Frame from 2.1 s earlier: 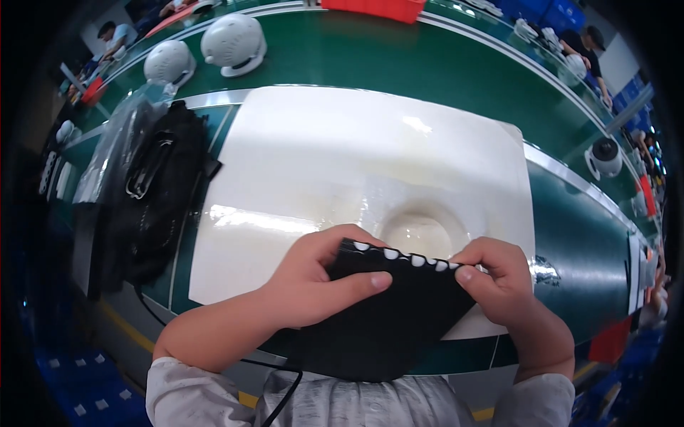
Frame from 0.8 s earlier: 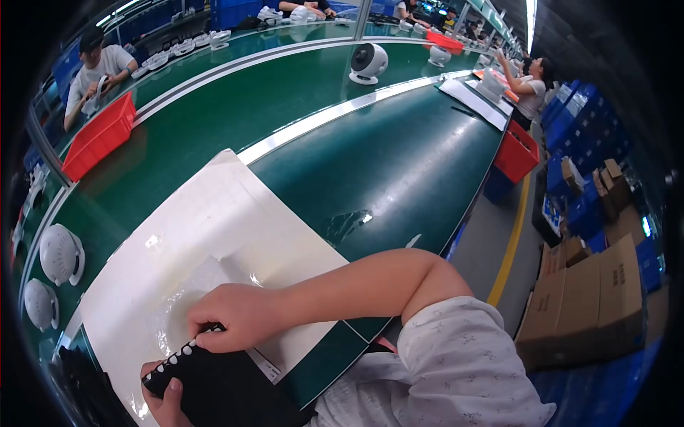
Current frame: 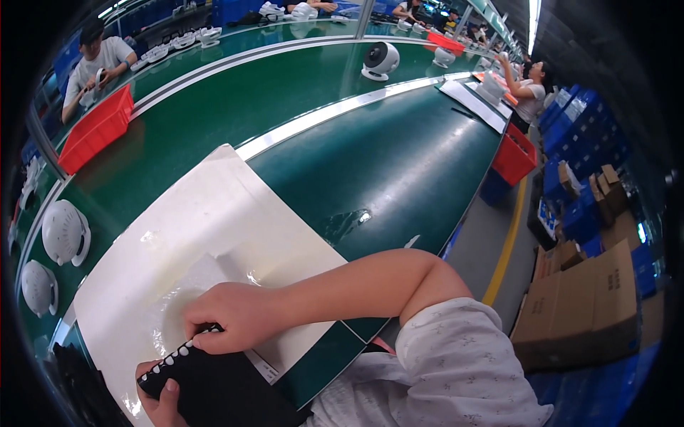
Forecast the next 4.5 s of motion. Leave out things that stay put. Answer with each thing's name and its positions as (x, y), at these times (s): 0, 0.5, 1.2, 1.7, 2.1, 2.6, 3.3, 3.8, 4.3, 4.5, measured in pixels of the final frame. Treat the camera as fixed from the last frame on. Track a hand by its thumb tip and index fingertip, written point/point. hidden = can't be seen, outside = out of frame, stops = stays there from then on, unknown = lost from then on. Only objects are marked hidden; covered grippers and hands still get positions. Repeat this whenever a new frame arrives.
black sheet of adhesive foot pads: (216, 386) (225, 384) (206, 407) (220, 397) (261, 419) (236, 408) (242, 403) (234, 415) (238, 407) (238, 402)
small white desk fan: (65, 232) (65, 232) (65, 232) (111, 203) (170, 357) (187, 333) (187, 333) (187, 333) (191, 333) (194, 328)
left hand: (169, 381)/(159, 364) (197, 371)/(180, 354) (201, 399)/(186, 376) (212, 392)/(195, 370) (248, 425)/(241, 414) (220, 403)/(205, 393) (223, 399)/(209, 407) (234, 406)/(219, 407) (228, 407)/(210, 403) (228, 405)/(212, 400)
right hand: (203, 343)/(200, 337) (224, 333)/(220, 325) (108, 262)/(101, 242) (139, 194)/(136, 180) (187, 288)/(185, 273) (266, 361)/(256, 352) (261, 385)/(243, 375) (256, 390)/(228, 393) (185, 286)/(154, 257) (190, 286)/(156, 258)

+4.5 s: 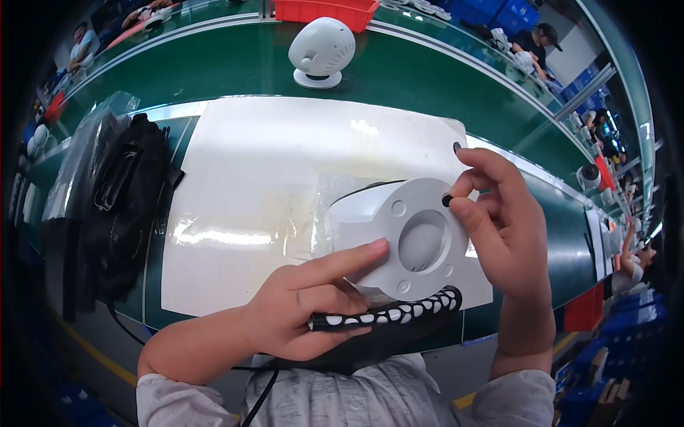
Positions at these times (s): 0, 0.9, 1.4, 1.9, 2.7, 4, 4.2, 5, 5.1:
small white desk fan: (400, 235) (384, 235) (395, 235) (391, 235) (401, 234) (407, 62) stops
small white desk fan: (322, 52) (322, 52) (322, 52) (322, 52) (322, 52) (467, 89) (473, 85) (401, 230) (401, 230)
left hand: (353, 324)/(356, 309) (362, 326)/(363, 310) (360, 326)/(346, 314) (361, 324)/(347, 313) (361, 320)/(357, 307) (365, 323)/(368, 298) (372, 326)/(378, 288) (363, 339)/(373, 309) (366, 333)/(370, 298)
right hand: (463, 207)/(459, 160) (416, 242)/(420, 220) (410, 324)/(411, 320) (399, 338)/(418, 282) (457, 271)/(464, 269) (421, 100)/(430, 98) (453, 110)/(456, 104) (503, 229)/(469, 218) (465, 318)/(477, 285)

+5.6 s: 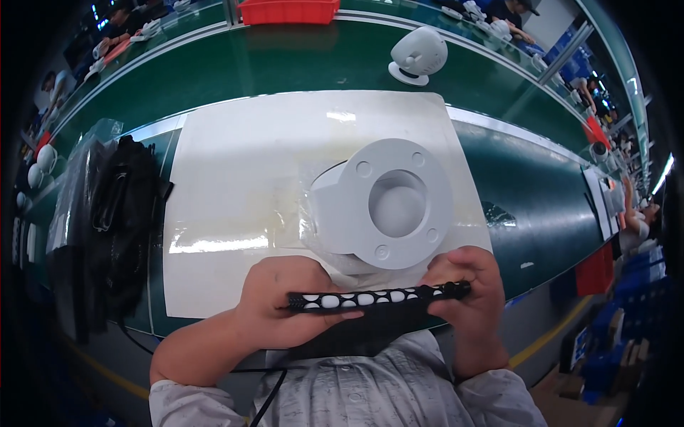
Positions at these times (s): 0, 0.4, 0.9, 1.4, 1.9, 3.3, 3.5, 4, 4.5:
small white desk fan: (383, 205) (383, 205) (383, 205) (383, 205) (383, 205) (373, 206) stops
left hand: (351, 314)/(337, 302) (349, 314)/(337, 304) (347, 309)/(324, 303) (351, 316)/(334, 306) (348, 315)/(344, 303) (346, 301)/(346, 286) stops
right hand: (426, 312)/(449, 258) (447, 300)/(455, 259) (435, 298)/(460, 277) (437, 291)/(471, 273) (453, 210)/(490, 166) (409, 169)/(390, 119) (388, 171)/(367, 132) (392, 182)/(354, 165) (378, 169)/(361, 108)

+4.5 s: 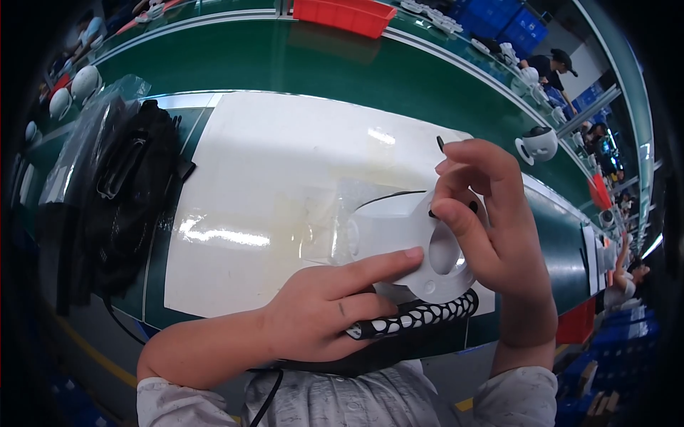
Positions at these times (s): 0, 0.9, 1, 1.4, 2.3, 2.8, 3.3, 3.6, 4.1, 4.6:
left hand: (381, 328)/(386, 310) (382, 327)/(384, 306) (382, 325)/(385, 306) (379, 322)/(393, 302) (384, 323)/(387, 306) (382, 321)/(398, 298) (378, 324)/(390, 307) (378, 328)/(372, 315) stops
right hand: (445, 209)/(448, 149) (461, 231)/(440, 203) (455, 241)/(436, 215) (461, 275)/(474, 260) (445, 310)/(438, 281) (435, 348)/(438, 288) (444, 337)/(453, 321) (423, 344)/(425, 354) (474, 279)/(501, 241) (468, 293)/(494, 267)

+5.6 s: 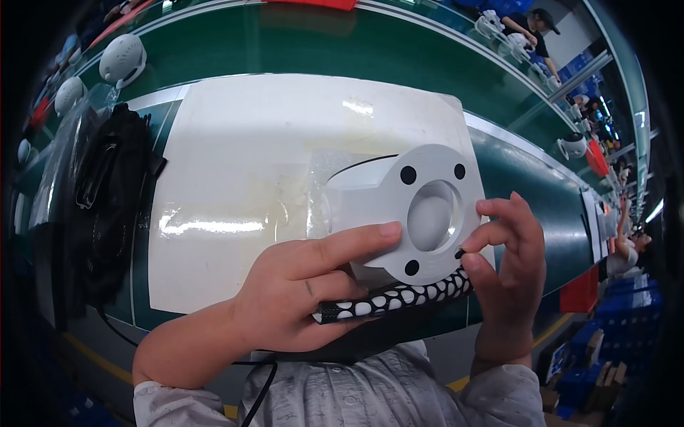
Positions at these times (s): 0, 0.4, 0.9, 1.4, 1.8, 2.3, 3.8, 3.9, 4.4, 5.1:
black sheet of adhesive foot pads: (387, 318) (391, 319) (380, 311) (365, 306) (367, 314) (358, 310) (359, 295) (363, 294) (362, 293) (357, 296)
small white desk fan: (404, 213) (405, 214) (394, 211) (378, 213) (378, 224) (431, 14) (490, 67) (497, 70) (507, 80) (527, 101)
left hand: (364, 312)/(351, 298) (365, 311)/(350, 297) (359, 305)/(346, 289) (339, 300)/(334, 283) (331, 309)/(335, 294) (325, 299)/(334, 283) (335, 287)/(325, 273) (335, 288)/(326, 273) (335, 286)/(327, 270) (338, 284)/(334, 267)
right hand: (469, 257)/(488, 211) (472, 274)/(478, 252) (459, 269)/(476, 211) (416, 236)/(396, 120) (385, 224)/(375, 188) (434, 53)/(431, 52) (449, 93)/(460, 97) (449, 92)/(460, 95) (457, 93)/(470, 96) (453, 98)/(468, 90)

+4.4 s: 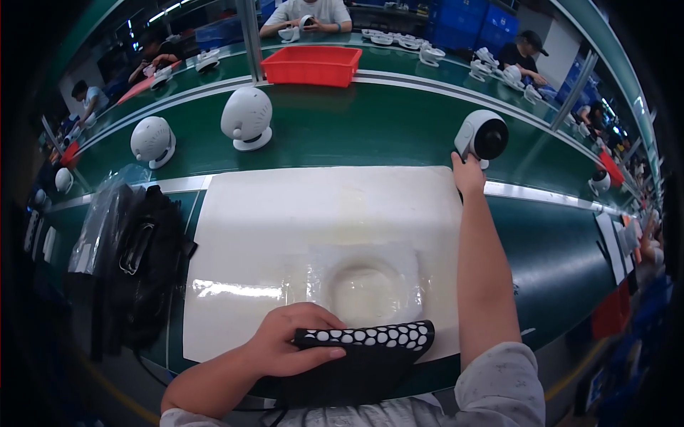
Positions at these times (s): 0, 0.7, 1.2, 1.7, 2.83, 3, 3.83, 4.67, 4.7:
black sheet of adhesive foot pads: (361, 359) (357, 361) (356, 363) (350, 365) (353, 387) (352, 395) (349, 381) (346, 374) (346, 375)
small white desk fan: (481, 137) (497, 156) stops
small white desk fan: (247, 117) (247, 117) (247, 117) (247, 117) (330, 179) (325, 290) (367, 297) stops
left hand: (337, 353)/(329, 340) (340, 352)/(335, 338) (339, 356)/(336, 337) (332, 357)/(329, 342) (326, 386)/(330, 376) (327, 393)/(332, 385) (329, 374)/(321, 357) (329, 371)/(317, 362) (328, 371)/(315, 362)
right hand: (455, 153)/(468, 152) (451, 159)/(464, 147) (442, 158)/(454, 144) (436, 161)/(448, 145) (368, 162)/(370, 154) (406, 243)/(398, 229) (388, 375)/(408, 357) (402, 364)/(423, 365) (401, 368)/(423, 370)

